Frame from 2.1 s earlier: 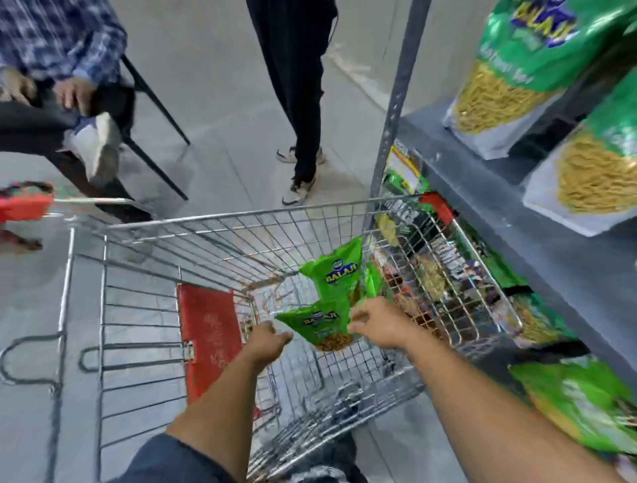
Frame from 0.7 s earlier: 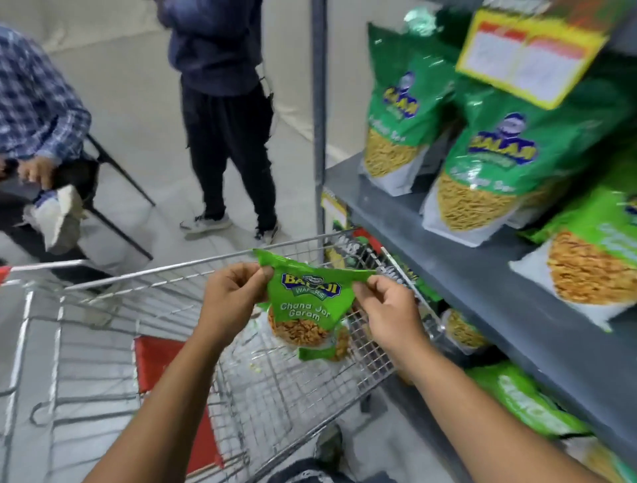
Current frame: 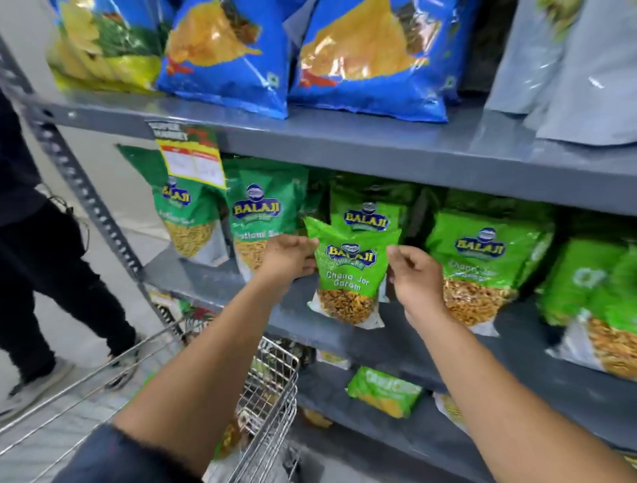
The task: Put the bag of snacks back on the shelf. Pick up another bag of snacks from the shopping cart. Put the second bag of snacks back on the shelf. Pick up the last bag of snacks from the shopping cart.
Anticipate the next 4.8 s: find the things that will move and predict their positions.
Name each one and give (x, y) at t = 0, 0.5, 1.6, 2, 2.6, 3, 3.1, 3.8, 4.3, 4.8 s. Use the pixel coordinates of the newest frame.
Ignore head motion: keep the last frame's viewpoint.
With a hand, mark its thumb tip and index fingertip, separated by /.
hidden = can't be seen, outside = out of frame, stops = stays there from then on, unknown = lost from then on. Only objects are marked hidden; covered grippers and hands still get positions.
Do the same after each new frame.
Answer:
green Chana Jor Garam snack bag: (349, 272) (354, 271) hidden hidden (354, 258) stops
green Chana Jor Garam snack bag: (227, 438) hidden (205, 433) (207, 436) (196, 369) (312, 323) (365, 316) (491, 313) (498, 312) (498, 312)
left hand: (318, 242)/(308, 251) (323, 241)/(325, 245) outside (188, 471)/(186, 482) (148, 371)/(155, 391) (266, 296)/(259, 322) (317, 289)/(308, 315) (451, 277)/(445, 291) (339, 353)/(339, 353) (90, 479)/(106, 475)
right hand: (388, 245)/(385, 254) (394, 246)/(390, 251) (201, 402)/(196, 397) (200, 408)/(201, 403) (224, 347)/(222, 356) (343, 296)/(342, 296) (399, 295)/(396, 295) (529, 300)/(526, 297) (431, 337)/(436, 328) (196, 399)/(194, 390)

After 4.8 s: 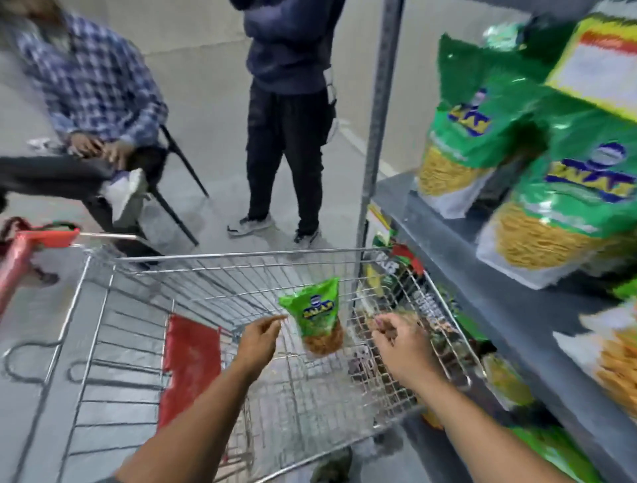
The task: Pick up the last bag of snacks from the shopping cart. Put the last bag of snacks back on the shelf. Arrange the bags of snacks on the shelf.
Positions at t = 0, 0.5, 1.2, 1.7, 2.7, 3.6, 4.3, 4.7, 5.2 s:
green Chana Jor Garam snack bag: (317, 317) (317, 317) (325, 315) (423, 319) hidden hidden hidden hidden hidden
left hand: (278, 326)/(286, 330) (292, 316)/(293, 320) (304, 312)/(302, 326) (391, 295)/(375, 320) unknown
right hand: (374, 333)/(374, 323) (337, 315)/(339, 306) (343, 308)/(351, 319) (454, 317)/(453, 328) unknown

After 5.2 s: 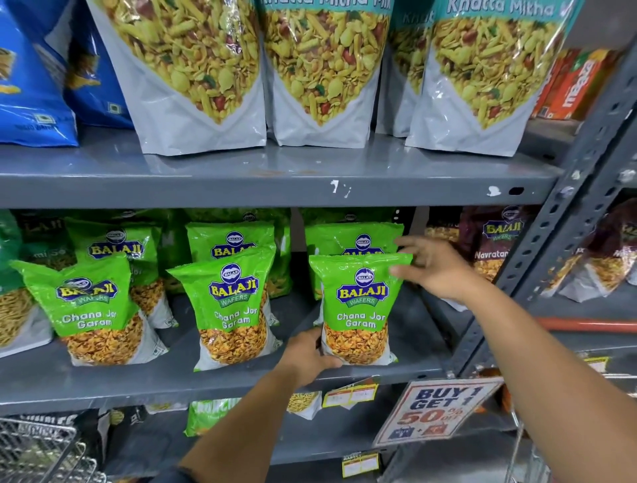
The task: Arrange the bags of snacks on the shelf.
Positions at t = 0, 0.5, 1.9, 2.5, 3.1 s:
green Chana Jor Garam snack bag: (230, 309) (230, 309) (225, 307) (203, 302) (203, 302)
left hand: (342, 364)/(337, 341) (261, 382)/(209, 353) (233, 366)/(223, 326) (133, 377)/(72, 344) (116, 366)/(92, 327)
right hand: (390, 273)/(389, 250) (297, 249)/(289, 238) (260, 268)/(260, 248) (128, 262)/(131, 245) (29, 264)/(48, 241)

